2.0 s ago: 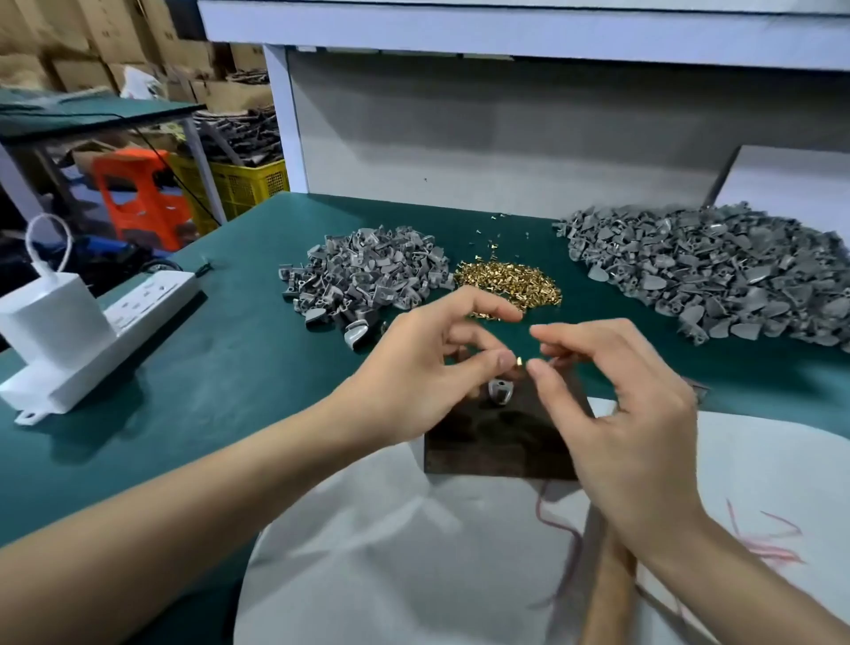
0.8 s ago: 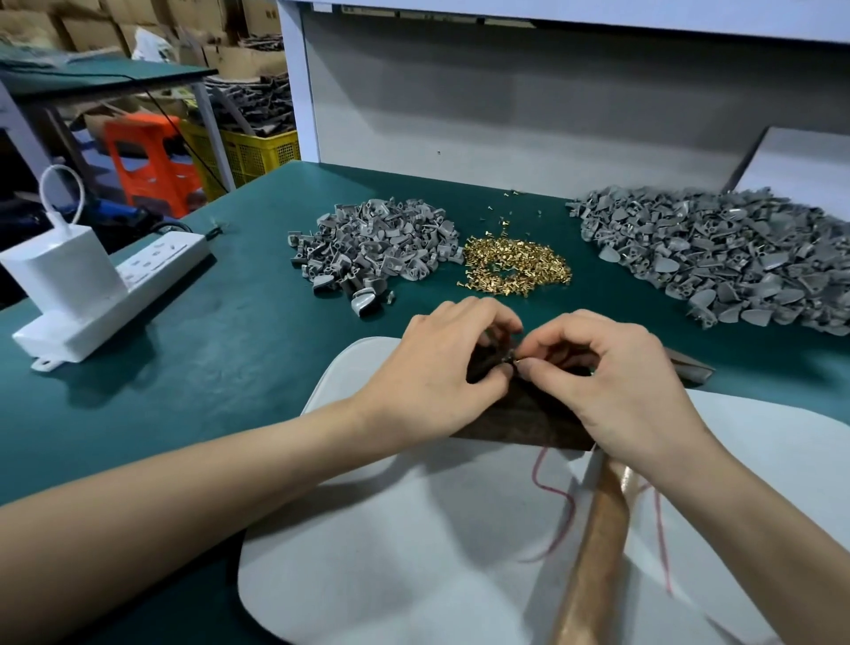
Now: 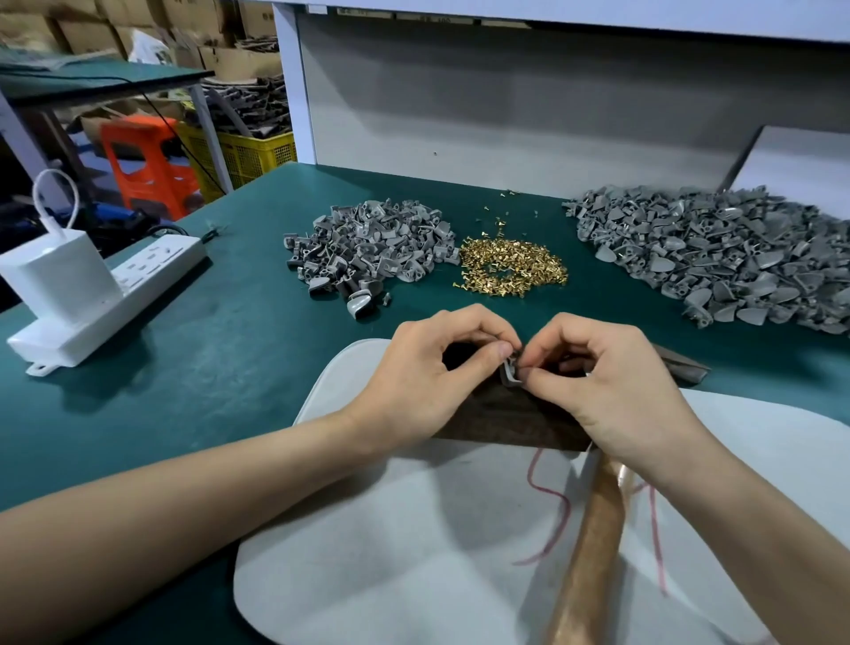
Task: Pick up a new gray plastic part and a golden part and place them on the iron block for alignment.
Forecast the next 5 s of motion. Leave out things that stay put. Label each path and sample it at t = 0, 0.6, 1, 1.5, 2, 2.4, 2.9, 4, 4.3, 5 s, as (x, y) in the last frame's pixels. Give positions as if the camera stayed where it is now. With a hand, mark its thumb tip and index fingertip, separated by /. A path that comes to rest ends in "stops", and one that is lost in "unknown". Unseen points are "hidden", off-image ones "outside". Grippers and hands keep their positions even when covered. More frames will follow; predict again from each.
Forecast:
left hand: (505, 346)/(515, 350) (529, 381)/(524, 354) (528, 368)/(517, 358) (519, 364)/(511, 361) (523, 373)/(516, 343) stops
right hand: (509, 368)/(506, 352) (507, 366)/(509, 354) (510, 360)/(515, 363) (510, 360)/(510, 366) (511, 356)/(508, 350) (515, 359)/(510, 359) (515, 362)/(519, 373) stops

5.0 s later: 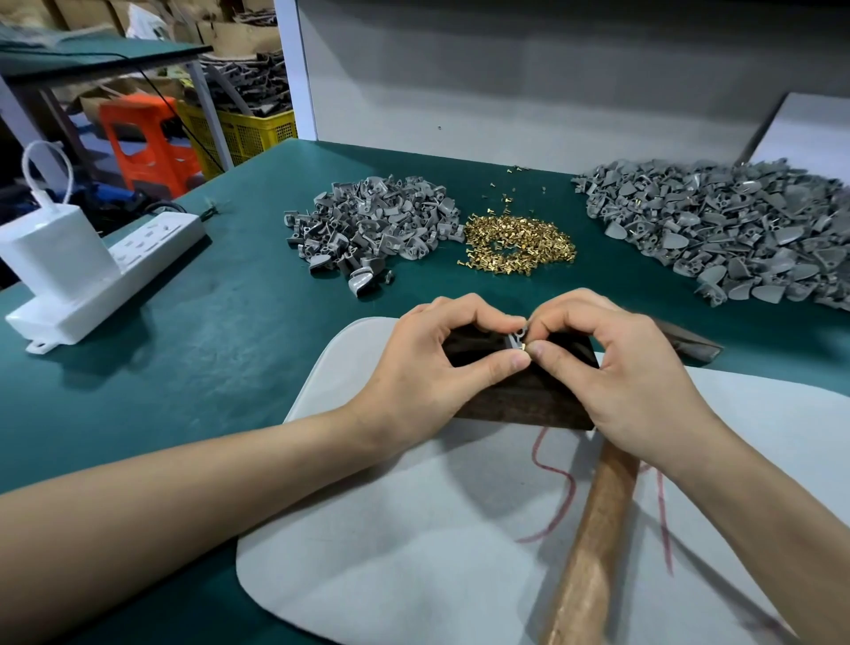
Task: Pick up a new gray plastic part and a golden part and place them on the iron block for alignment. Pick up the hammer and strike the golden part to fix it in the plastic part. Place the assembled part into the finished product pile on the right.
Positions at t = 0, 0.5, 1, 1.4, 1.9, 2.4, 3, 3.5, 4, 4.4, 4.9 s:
wooden-handled hammer: (610, 500) (610, 500) (610, 484) (770, 481) (773, 470) (754, 512) (764, 422) (717, 454) (726, 455) (721, 434) (713, 425)
gray plastic part: (517, 340) (515, 340) (518, 352) (545, 371) (545, 371) (524, 355) (518, 354) (517, 352) (513, 348) (492, 321) hidden
small golden pin: (523, 346) (521, 346) (521, 347) (548, 365) (548, 365) (523, 352) (515, 350) (515, 349) (511, 341) (489, 314) hidden
left hand: (530, 355)/(528, 329) (531, 354)/(526, 330) (516, 351)/(504, 343) (516, 352)/(532, 310) (524, 358)/(529, 335) (516, 345)/(505, 354) (508, 349)/(497, 357) (503, 346)/(491, 355) (500, 340)/(496, 359) (478, 314)/(473, 327) (525, 186)/(541, 152)
right hand: (521, 341)/(529, 354) (518, 349)/(518, 355) (620, 368)/(681, 404) (631, 370)/(647, 393) (629, 347)/(606, 294) (657, 403)/(633, 380) (621, 323)/(632, 285) (592, 353)/(577, 316) (658, 307)/(637, 293) (665, 320)/(621, 298) (664, 327)/(653, 306)

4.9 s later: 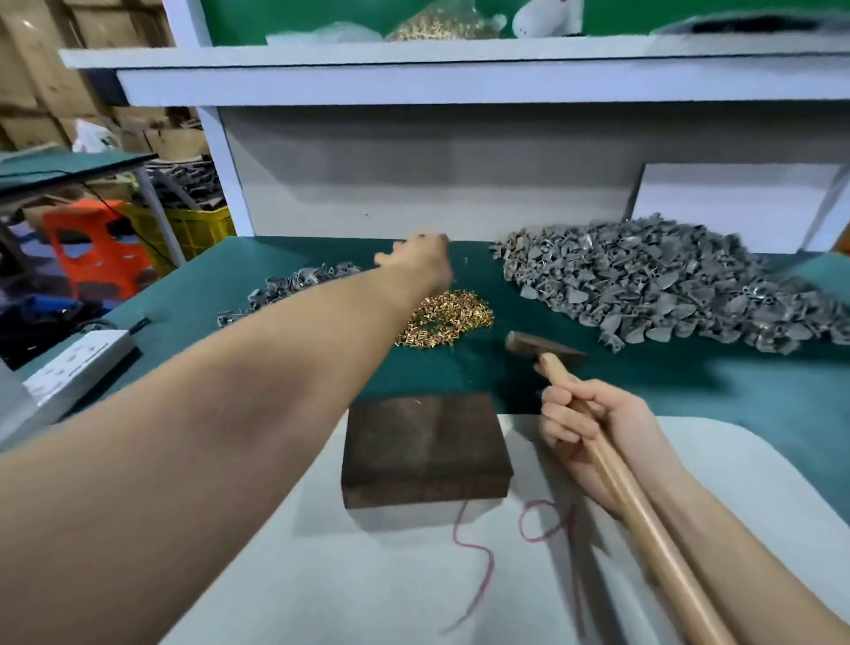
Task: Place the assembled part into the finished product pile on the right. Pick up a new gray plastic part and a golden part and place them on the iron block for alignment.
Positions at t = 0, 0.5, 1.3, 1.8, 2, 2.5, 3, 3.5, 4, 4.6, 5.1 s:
wooden-handled hammer: (614, 472) (617, 472) (611, 466) (611, 472) (602, 483) (605, 505) (531, 393) stops
gray plastic part: hidden hidden hidden hidden hidden (393, 460) (378, 441) stops
small golden pin: hidden hidden hidden hidden hidden hidden hidden hidden hidden (479, 370) (462, 395)
left hand: (437, 266)/(448, 234) (412, 311)/(425, 313) (272, 314)/(278, 301) (323, 347)/(307, 371) (359, 342)/(375, 361) (421, 421)/(439, 422) (443, 280)/(458, 332) (471, 261)/(531, 327) (484, 310)/(528, 328) (443, 332)/(451, 327) (450, 382)/(443, 399)
right hand: (559, 385)/(549, 366) (556, 384)/(557, 374) (550, 385)/(544, 370) (537, 391)/(532, 392) (530, 389)/(505, 404) (541, 405)/(550, 420) (449, 377)/(443, 364) (448, 405)/(449, 380) (470, 386)/(471, 388) (483, 377)/(484, 379) (446, 396)/(455, 405)

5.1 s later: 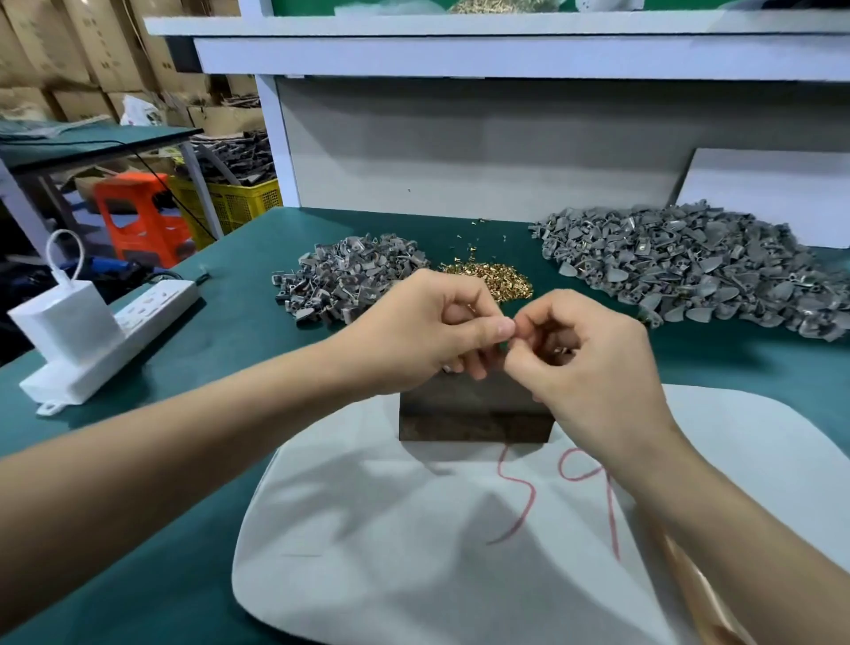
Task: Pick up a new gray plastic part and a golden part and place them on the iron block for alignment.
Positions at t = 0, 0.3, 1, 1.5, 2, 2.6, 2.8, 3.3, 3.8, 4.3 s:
gray plastic part: (448, 363) (448, 363) (448, 363) (474, 381) (471, 382) (460, 364) stops
small golden pin: (517, 338) (506, 351) (483, 381) stops
left hand: (506, 326)/(499, 341) (504, 315)/(498, 336) (436, 337)/(467, 310) (471, 374)/(472, 370) (480, 365)/(480, 367) (492, 389)/(483, 358) (493, 388)/(483, 355) (491, 386)/(483, 356) (490, 386)/(481, 356) (492, 386)/(482, 363)
right hand: (502, 339)/(512, 345) (503, 325)/(511, 329) (482, 375)/(484, 373) (486, 375)/(489, 379) (489, 381)/(488, 386) stops

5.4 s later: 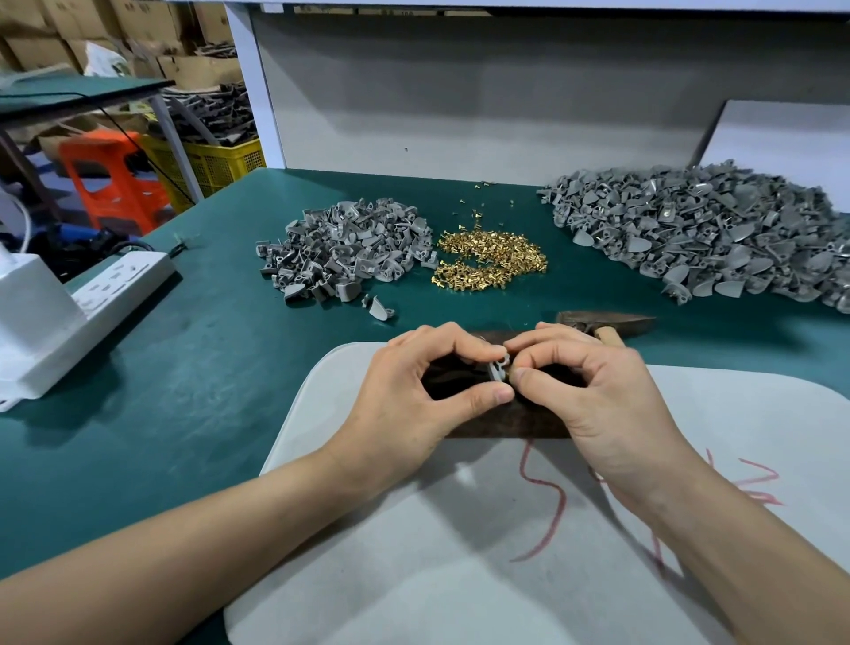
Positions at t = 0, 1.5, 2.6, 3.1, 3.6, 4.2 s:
wooden-handled hammer: (608, 332) (608, 332) (608, 332) (608, 332) (608, 332) (676, 482)
left hand: (518, 384)/(508, 353) (518, 389)/(510, 361) (509, 392)/(497, 365) (516, 388)/(510, 356) (519, 391)/(507, 364) (509, 393)/(492, 369)
right hand: (503, 378)/(507, 387) (500, 378)/(507, 384) (500, 380)/(503, 384) (503, 376)/(506, 382) (502, 380)/(510, 386) (591, 342)/(606, 327)

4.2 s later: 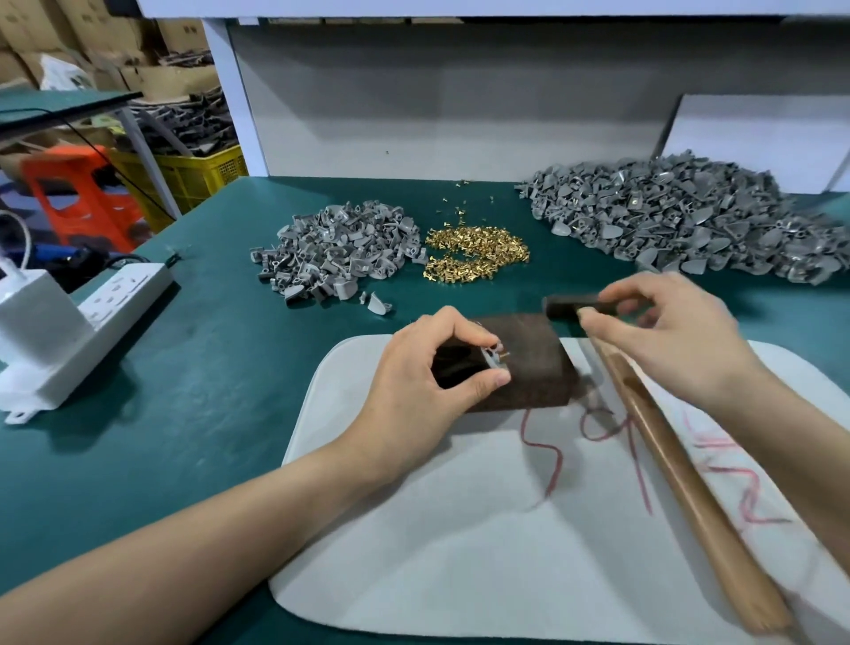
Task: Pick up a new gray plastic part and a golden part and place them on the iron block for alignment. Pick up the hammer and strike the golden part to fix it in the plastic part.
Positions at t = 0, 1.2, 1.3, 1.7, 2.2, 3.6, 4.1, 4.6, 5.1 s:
wooden-handled hammer: (657, 432) (696, 365) (637, 416) (623, 395) (623, 408) (645, 393) (624, 413) (656, 383) (640, 353)
gray plastic part: (494, 358) (478, 343) (480, 346) (481, 343) (477, 346) (477, 343) (458, 340) (464, 338) (474, 337)
small golden pin: (503, 355) (474, 340) (475, 340) (477, 340) hidden (474, 336) stops
left hand: (508, 366)/(491, 345) (473, 344)/(464, 346) (466, 346)/(462, 350) (470, 347)/(466, 351) (467, 346)/(462, 352) (465, 338)/(461, 347) (459, 330)/(456, 329) (462, 328)/(457, 330) (459, 337)/(457, 339)
right hand: (576, 318)/(588, 304) (546, 253)/(532, 273) (518, 302)/(514, 312) (517, 300)/(509, 315) (523, 309)/(521, 322) (593, 320)/(563, 345) (560, 336)/(522, 322) (569, 294)/(557, 312) (544, 270)/(508, 269)

